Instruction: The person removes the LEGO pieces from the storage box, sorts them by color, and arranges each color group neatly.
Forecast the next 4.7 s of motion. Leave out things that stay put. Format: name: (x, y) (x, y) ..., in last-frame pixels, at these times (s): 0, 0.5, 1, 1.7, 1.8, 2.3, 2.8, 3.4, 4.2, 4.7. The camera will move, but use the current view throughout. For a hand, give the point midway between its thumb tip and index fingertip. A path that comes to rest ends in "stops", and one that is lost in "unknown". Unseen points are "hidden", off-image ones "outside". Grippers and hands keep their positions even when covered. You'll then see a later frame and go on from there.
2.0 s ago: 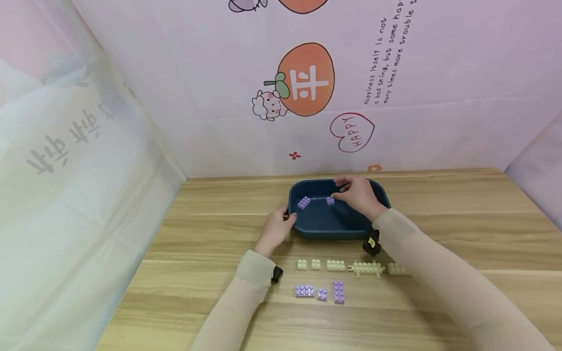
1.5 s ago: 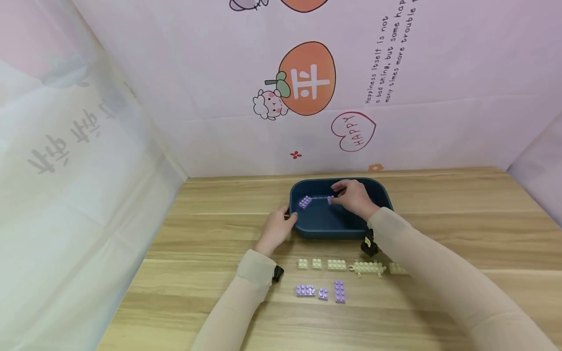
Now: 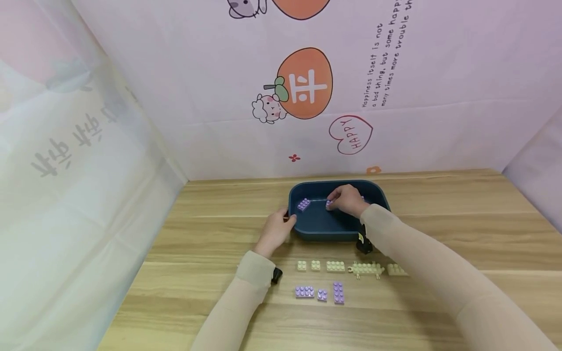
small square purple LEGO brick: (329, 205) (330, 203) (333, 199) (333, 198) (333, 200) (342, 218) (356, 244) (360, 274) (358, 297) (357, 297)
right hand: (333, 204) (334, 203) (337, 199) (336, 199) (336, 200) (344, 218) (358, 244) (361, 273) (359, 300) (358, 298)

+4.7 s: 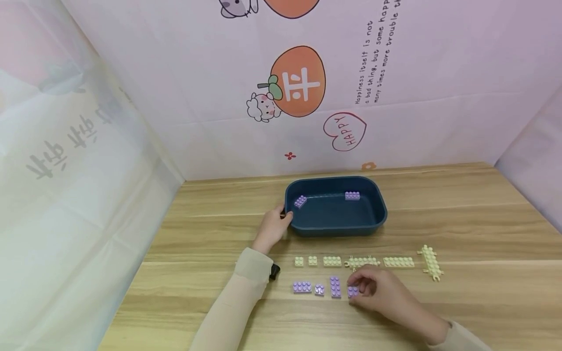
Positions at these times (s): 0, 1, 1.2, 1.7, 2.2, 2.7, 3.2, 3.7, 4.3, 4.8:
right hand: (353, 292) (356, 242) (352, 234) (335, 209) (316, 196) (310, 194) (306, 196) (304, 200) (306, 203) (311, 204)

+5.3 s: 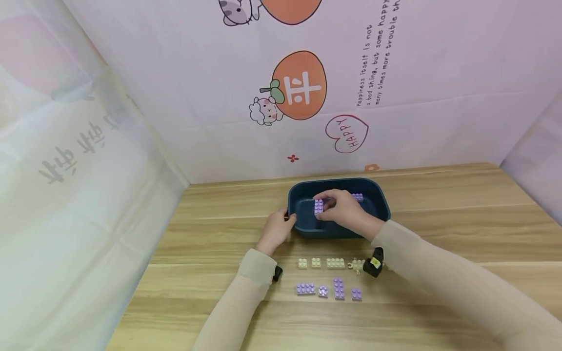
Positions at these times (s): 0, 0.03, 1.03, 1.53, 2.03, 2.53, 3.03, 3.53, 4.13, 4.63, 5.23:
rectangular purple LEGO brick: (319, 207) (319, 208) (358, 242) (377, 266) (376, 290) stops
right hand: (321, 208) (322, 209) (360, 244) (379, 268) (378, 292) (377, 294) (378, 278) (378, 264) (369, 226) (363, 201) (355, 191)

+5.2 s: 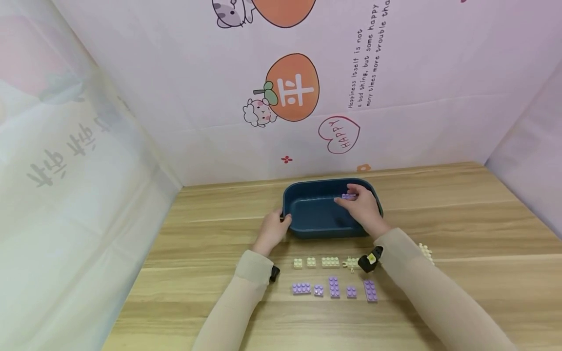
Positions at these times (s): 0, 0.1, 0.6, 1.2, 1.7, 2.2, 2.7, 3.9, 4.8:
rectangular purple LEGO brick: (349, 197) (349, 197) (349, 197) (340, 197) (336, 200) (334, 203) (332, 203) (344, 198) (375, 225)
right hand: (348, 191) (349, 190) (350, 192) (346, 194) (343, 199) (341, 204) (338, 204) (351, 198) (381, 224)

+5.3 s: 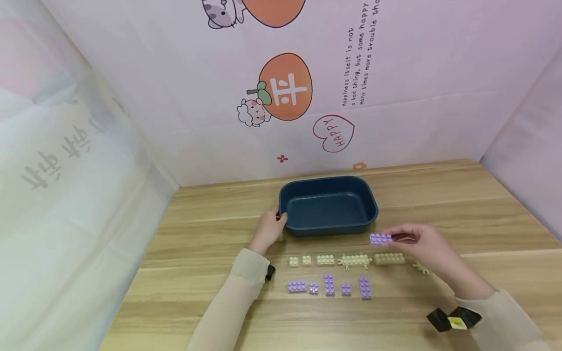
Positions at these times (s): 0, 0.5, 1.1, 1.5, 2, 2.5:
rectangular purple LEGO brick: (380, 239) (391, 258) (393, 279) stops
right hand: (387, 239) (397, 260) (399, 280) stops

